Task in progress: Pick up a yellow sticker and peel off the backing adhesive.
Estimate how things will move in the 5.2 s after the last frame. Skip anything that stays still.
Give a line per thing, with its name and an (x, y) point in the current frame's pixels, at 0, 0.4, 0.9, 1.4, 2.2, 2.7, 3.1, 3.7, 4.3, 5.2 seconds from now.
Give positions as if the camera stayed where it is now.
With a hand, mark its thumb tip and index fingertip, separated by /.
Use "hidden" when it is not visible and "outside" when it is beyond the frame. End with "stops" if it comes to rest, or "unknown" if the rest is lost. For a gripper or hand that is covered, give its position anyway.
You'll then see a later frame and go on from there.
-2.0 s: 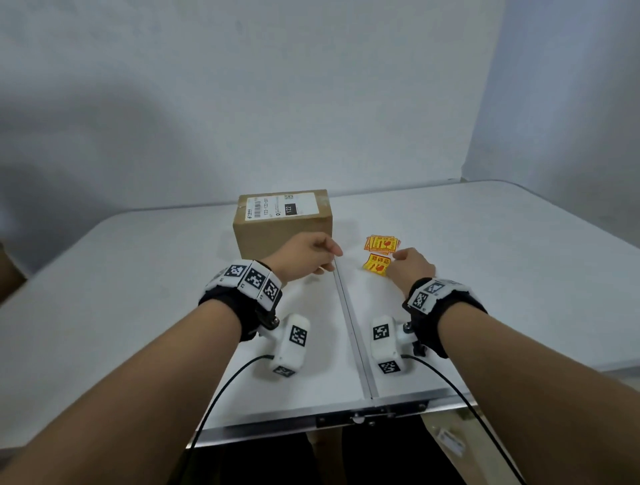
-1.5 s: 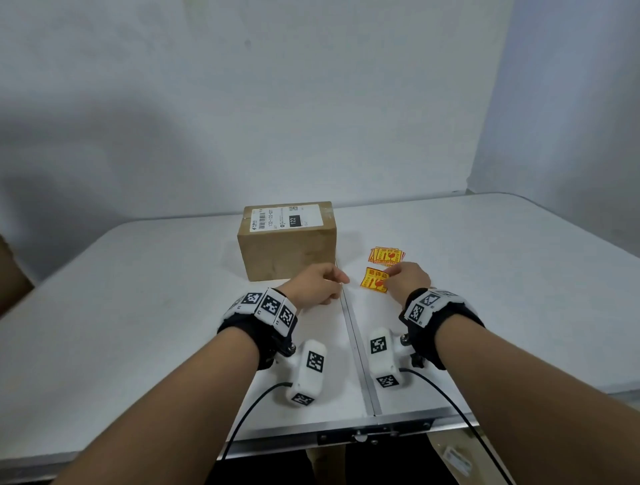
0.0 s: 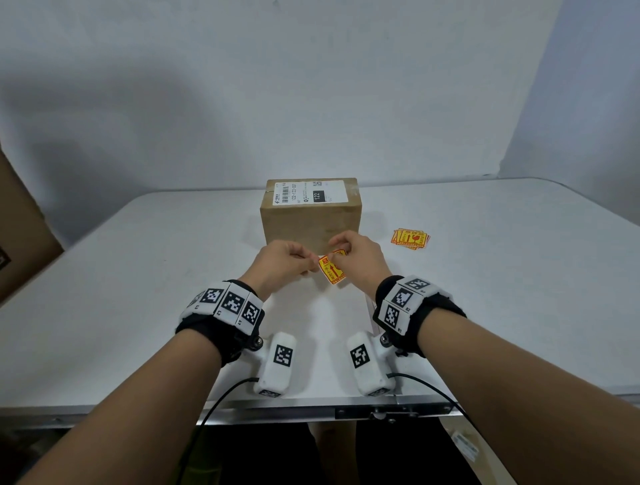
yellow and red sticker: (332, 268) (332, 268) (332, 268) (317, 251) (321, 256) (322, 257) (324, 250) (330, 254) (334, 259) (331, 254)
left hand: (317, 260)/(318, 263) (317, 260)/(318, 263) (316, 260)/(318, 264) (313, 249)/(319, 253) (316, 247)/(317, 252) (324, 248)/(323, 257) (324, 248)/(325, 255) (328, 248)/(328, 255) (332, 249)/(331, 257) (328, 257)/(328, 258)
right hand: (332, 251)/(329, 242) (332, 251)/(331, 241) (331, 251)/(329, 240) (322, 247)/(318, 247) (324, 247)/(316, 255) (319, 249)/(323, 258) (329, 247)/(327, 254) (334, 248)/(331, 257) (337, 248)/(333, 255) (327, 247)/(328, 256)

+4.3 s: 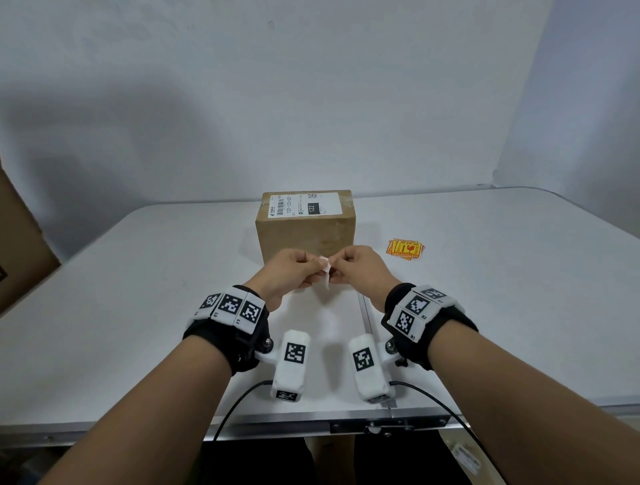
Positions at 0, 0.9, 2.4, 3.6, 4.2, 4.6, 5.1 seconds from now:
yellow and red sticker: (327, 270) (324, 266) (340, 270) (338, 267) (337, 265) (339, 265) (343, 267)
left hand: (327, 259)/(326, 268) (323, 267)/(323, 268) (336, 253)/(335, 261) (329, 254)/(328, 261) (321, 258)/(327, 259) (332, 242)/(338, 259) (328, 257)/(326, 263)
right hand: (332, 258)/(328, 265) (322, 257)/(324, 266) (342, 260)/(342, 261) (330, 246)/(327, 261) (335, 250)/(331, 252) (339, 249)/(334, 254) (344, 254)/(338, 259)

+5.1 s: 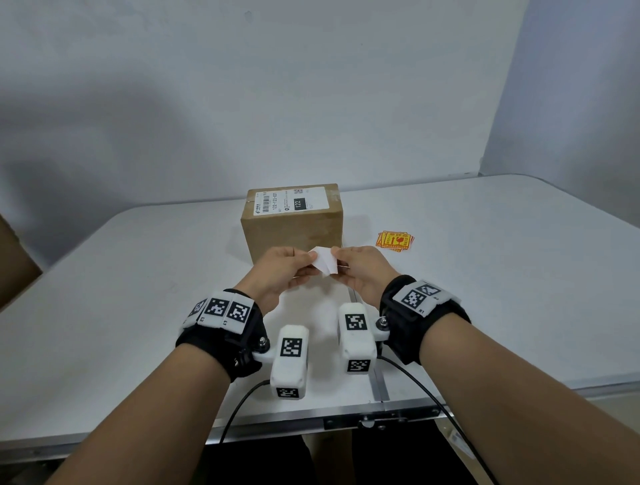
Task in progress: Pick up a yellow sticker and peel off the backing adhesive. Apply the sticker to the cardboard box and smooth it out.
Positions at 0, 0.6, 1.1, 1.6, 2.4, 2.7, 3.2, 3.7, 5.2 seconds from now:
yellow and red sticker: (332, 263) (335, 260) (334, 260) (339, 253) (387, 243) (411, 243) (378, 246) (339, 246) (288, 230)
white sticker backing paper: (323, 260) (326, 259) (323, 259) (317, 253) (341, 237) hidden hidden hidden hidden
left hand: (315, 253)/(314, 260) (317, 255)/(315, 262) (313, 258)/(309, 263) (309, 252)/(304, 259) (336, 244)/(334, 247) (365, 253)/(370, 250) (382, 250)/(377, 239) (329, 243)/(330, 239) (249, 210)/(261, 199)
right hand: (332, 250)/(327, 255) (341, 253)/(337, 255) (340, 256)/(338, 258) (345, 251)/(340, 253) (385, 249)/(383, 239) (412, 247)/(413, 242) (386, 253)/(378, 235) (343, 242)/(337, 239) (297, 220)/(298, 220)

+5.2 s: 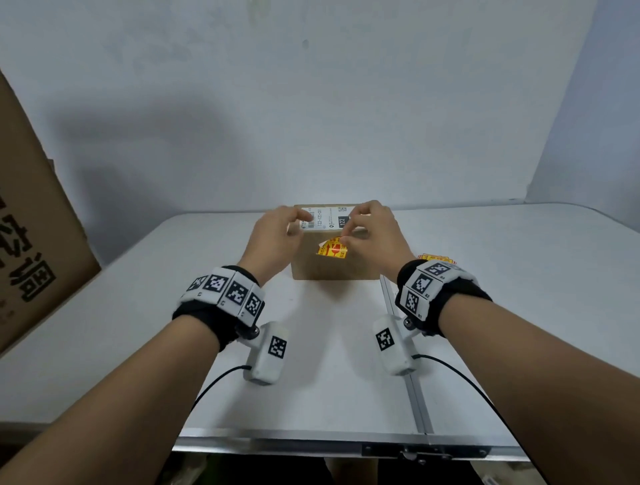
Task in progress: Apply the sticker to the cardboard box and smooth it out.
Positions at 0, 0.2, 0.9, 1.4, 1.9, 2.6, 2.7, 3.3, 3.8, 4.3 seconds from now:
left hand: (297, 226)/(309, 216) (316, 238)/(327, 222) (331, 245)/(319, 240) (319, 237)/(318, 234) (319, 237)/(316, 236) (321, 238)/(316, 236) (321, 238)/(317, 235) (320, 237)/(316, 235) (322, 237)/(315, 236) (345, 237)/(329, 225)
right hand: (342, 239)/(343, 239) (340, 239)/(341, 237) (339, 238)/(340, 237) (338, 237)/(341, 237) (340, 241)/(343, 240) (342, 242)/(347, 243) (343, 242)/(348, 243) (336, 237)/(341, 218) (345, 234)/(339, 222) (346, 234)/(340, 223)

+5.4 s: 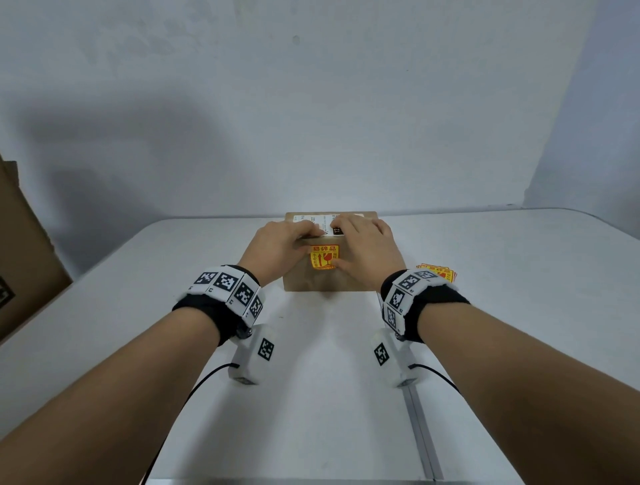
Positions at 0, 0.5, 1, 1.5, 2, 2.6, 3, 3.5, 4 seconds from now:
yellow and red sticker: (324, 257) (325, 255) (323, 254) (323, 254) (323, 254) (323, 254) (326, 227) (324, 201) (324, 201)
small cardboard box: (330, 253) (330, 253) (330, 253) (330, 253) (330, 253) (330, 253) (333, 237) (331, 224) (331, 226)
left hand: (311, 245)/(320, 235) (333, 255)/(319, 233) (325, 271)/(320, 232) (314, 267)/(322, 229) (325, 270)/(319, 234) (318, 234)/(324, 223) (320, 209)/(316, 206) (305, 214)/(305, 209) (309, 233)/(310, 215)
right hand: (332, 260)/(334, 228) (341, 258)/(336, 231) (329, 263)/(336, 232) (336, 262)/(337, 231) (332, 262)/(336, 230) (340, 228)/(335, 227) (376, 207)/(377, 200) (367, 228)/(370, 228) (366, 226)/(372, 224)

